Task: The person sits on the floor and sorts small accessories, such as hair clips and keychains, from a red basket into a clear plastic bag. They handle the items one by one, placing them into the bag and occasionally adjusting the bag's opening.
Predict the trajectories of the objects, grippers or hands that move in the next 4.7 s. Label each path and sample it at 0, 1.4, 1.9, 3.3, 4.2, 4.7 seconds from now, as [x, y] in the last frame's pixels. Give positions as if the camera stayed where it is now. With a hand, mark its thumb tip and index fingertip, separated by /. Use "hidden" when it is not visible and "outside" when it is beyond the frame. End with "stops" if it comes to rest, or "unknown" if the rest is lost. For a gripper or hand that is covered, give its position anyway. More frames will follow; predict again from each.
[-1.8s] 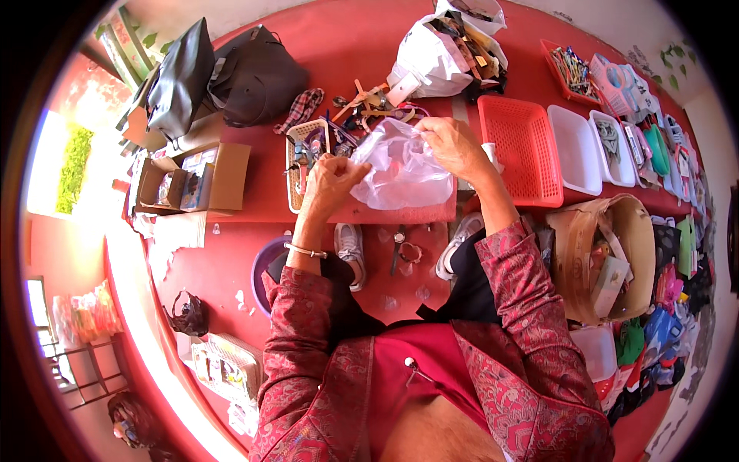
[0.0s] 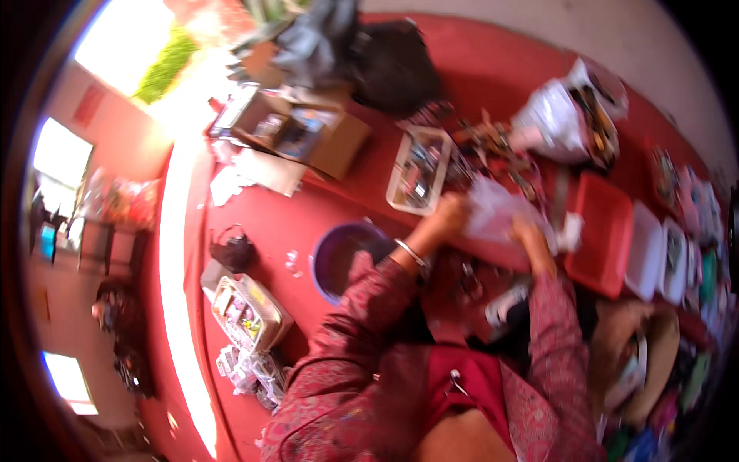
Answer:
clear plastic bag: [497, 211] [493, 214] [503, 201] [514, 209] [485, 208] [496, 203]
small pink watch: hidden hidden hidden [430, 149] [492, 207] [482, 215]
left hand: [474, 218]/[480, 215] [465, 219]/[462, 217] [469, 252]/[476, 247] [460, 246]/[471, 244] [465, 194]/[464, 205] [470, 205]/[479, 207]
right hand: [505, 226]/[511, 215] [481, 196]/[481, 204] [408, 169]/[428, 171] [430, 159]/[433, 158] [498, 198]/[495, 201] [493, 203]/[496, 205]

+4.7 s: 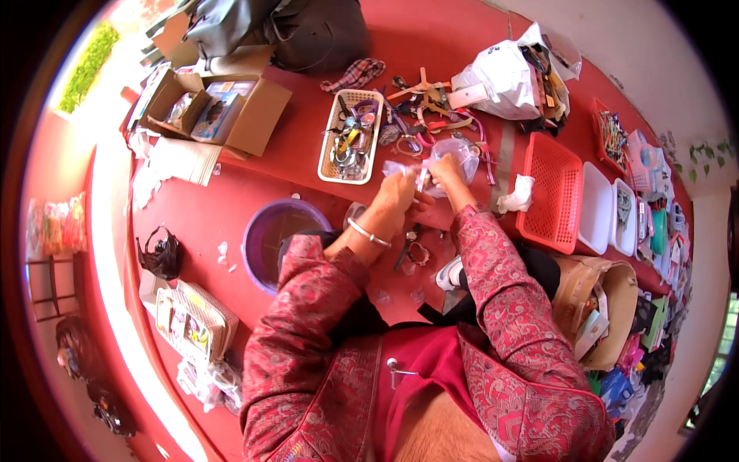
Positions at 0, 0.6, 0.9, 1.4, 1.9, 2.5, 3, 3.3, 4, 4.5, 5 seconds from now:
clear plastic bag: [441, 165] [438, 173] [433, 180] [454, 168] [424, 199] [430, 192] [443, 168] [437, 170] [435, 171] [430, 160] [419, 156]
bunch of metal and blue watches: [346, 152] [346, 152] [346, 152] [356, 134] [368, 133] [369, 115] [488, 148] [445, 189] [463, 192] [456, 198] [439, 188]
left hand: [417, 172]/[425, 172] [455, 199]/[460, 200] [454, 198]/[463, 209] [470, 253]/[479, 240] [466, 240]/[483, 224] [472, 221]/[475, 228] [419, 163]/[428, 158] [420, 164]/[425, 155] [420, 159]/[425, 141] [416, 155]/[420, 137] [430, 183]/[431, 180]
right hand: [435, 164]/[438, 166] [453, 145]/[451, 150] [400, 110]/[400, 121] [341, 162]/[350, 142] [372, 136]/[370, 133] [374, 111]/[365, 107] [497, 152]/[490, 143] [451, 183]/[441, 176] [466, 199]/[457, 187] [464, 205]/[454, 196] [432, 166]/[431, 170]

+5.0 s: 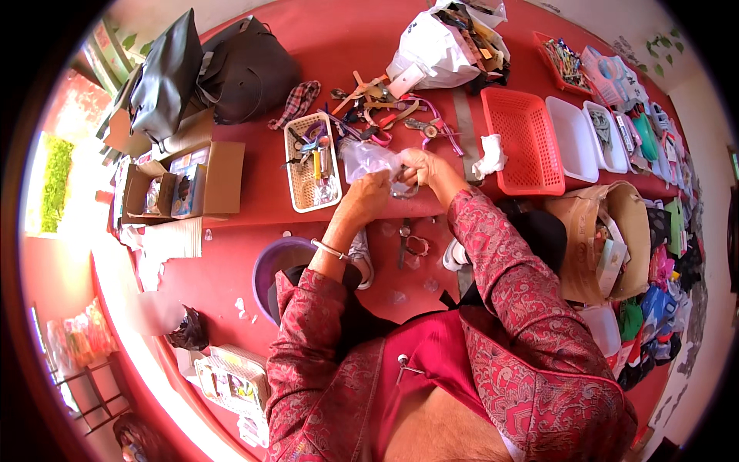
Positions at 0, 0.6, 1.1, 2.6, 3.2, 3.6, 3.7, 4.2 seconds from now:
clear plastic bag: [369, 162] [398, 158] [377, 175] [401, 180] [398, 196] [394, 202] [391, 204] [402, 199]
left hand: [386, 184]/[387, 179] [373, 168]/[378, 183] [331, 160]/[342, 159] [435, 193]/[434, 189] [428, 182]/[430, 175] [436, 175]/[437, 173] [430, 175]/[432, 175] [436, 184]/[443, 189]
right hand: [388, 165]/[389, 169] [405, 147]/[400, 145] [378, 170]/[387, 169] [342, 129]/[340, 131] [326, 172]/[322, 173] [320, 171]/[321, 169] [315, 172]/[316, 171] [319, 168]/[322, 167]

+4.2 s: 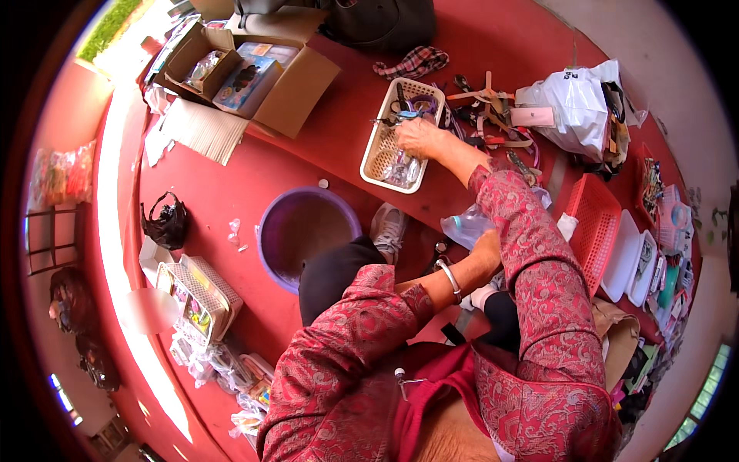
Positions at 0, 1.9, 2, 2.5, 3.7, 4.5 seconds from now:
clear plastic bag: [471, 226] [504, 206] [501, 206] [507, 207] [471, 232] [469, 235]
yellow watch: [401, 144] [482, 208] [483, 206] [507, 216] hidden hidden
pink and light blue watches: [409, 115] [409, 115] [409, 115] [409, 115] [415, 130] [428, 109]
left hand: [512, 236]/[511, 241] [487, 215]/[488, 190] [486, 213]/[487, 188] [491, 204]/[499, 194] [515, 252]/[514, 248] [511, 257]/[506, 254]
right hand: [410, 142]/[414, 142] [477, 203]/[477, 210] [474, 207]/[482, 206] [550, 199]/[548, 198] [406, 152]/[406, 150] [421, 130]/[428, 123]

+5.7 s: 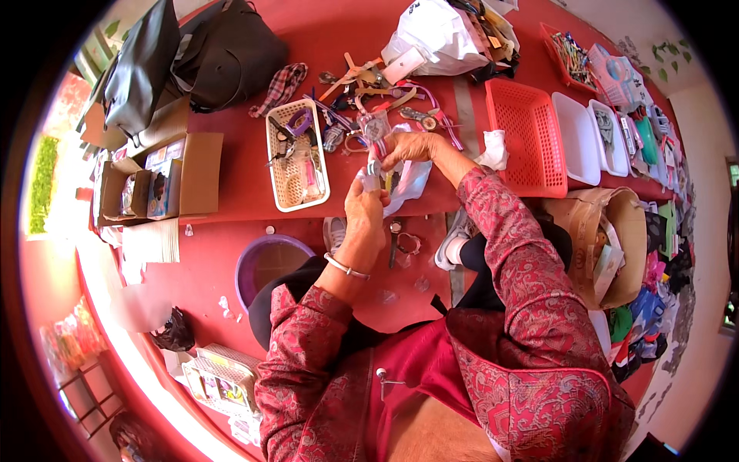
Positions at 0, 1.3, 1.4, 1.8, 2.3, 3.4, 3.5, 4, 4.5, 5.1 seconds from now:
clear plastic bag: [404, 176] [404, 169] [396, 174] [382, 199] [381, 198] [395, 159] [402, 158] [404, 167] [399, 177] [401, 166]
pink and light blue watches: [374, 136] [413, 162] hidden hidden hidden hidden hidden hidden hidden hidden
pink watch in clear wrapper: [309, 176] [309, 176] [309, 176] [309, 176] [302, 183] [415, 184] [415, 186] [413, 176] hidden hidden
left hand: [377, 190]/[369, 169] [392, 181]/[400, 168] [390, 183]/[399, 178] [421, 199]/[422, 195] [421, 191]/[424, 193] [392, 200]/[374, 170] [395, 201]/[380, 170] [395, 204]/[381, 173] [405, 200]/[390, 176] [378, 190]/[362, 165]
right hand: [383, 169]/[373, 165] [424, 142]/[427, 140] [397, 141]/[403, 143] [310, 171]/[304, 173] [299, 166]/[297, 163] [422, 161]/[424, 165] [417, 170]/[419, 174] [428, 156]/[427, 163] [427, 175]/[430, 161] [446, 128]/[446, 133]

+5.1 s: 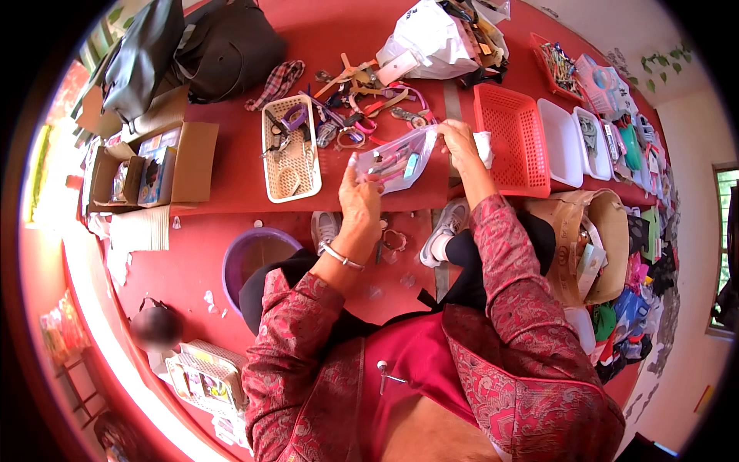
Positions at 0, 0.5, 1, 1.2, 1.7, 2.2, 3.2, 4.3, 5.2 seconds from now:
clear plastic bag: [396, 161] [390, 167] [371, 200] [380, 190] [393, 164] [394, 166] [382, 174] [396, 169] [376, 180]
purple watch: [294, 117] [294, 117] [296, 123] [281, 122] [369, 98] [382, 173] hidden hidden hidden
white watch: hidden hidden hidden hidden hidden hidden [325, 130] [402, 147] hidden
left hand: [374, 180]/[360, 156] [412, 177]/[416, 178] [405, 185]/[413, 190] [416, 190]/[420, 191] [381, 173]/[377, 157] [372, 172]/[360, 153] [411, 192]/[410, 180] [371, 175]/[364, 160] [404, 190]/[406, 185]
right hand: [441, 127]/[440, 133] [409, 78]/[411, 82] [306, 128]/[301, 126] [297, 125]/[291, 122] [391, 114]/[381, 104] [401, 183]/[395, 177] [332, 128]/[332, 129] [421, 126]/[418, 133] [317, 122]/[317, 124]

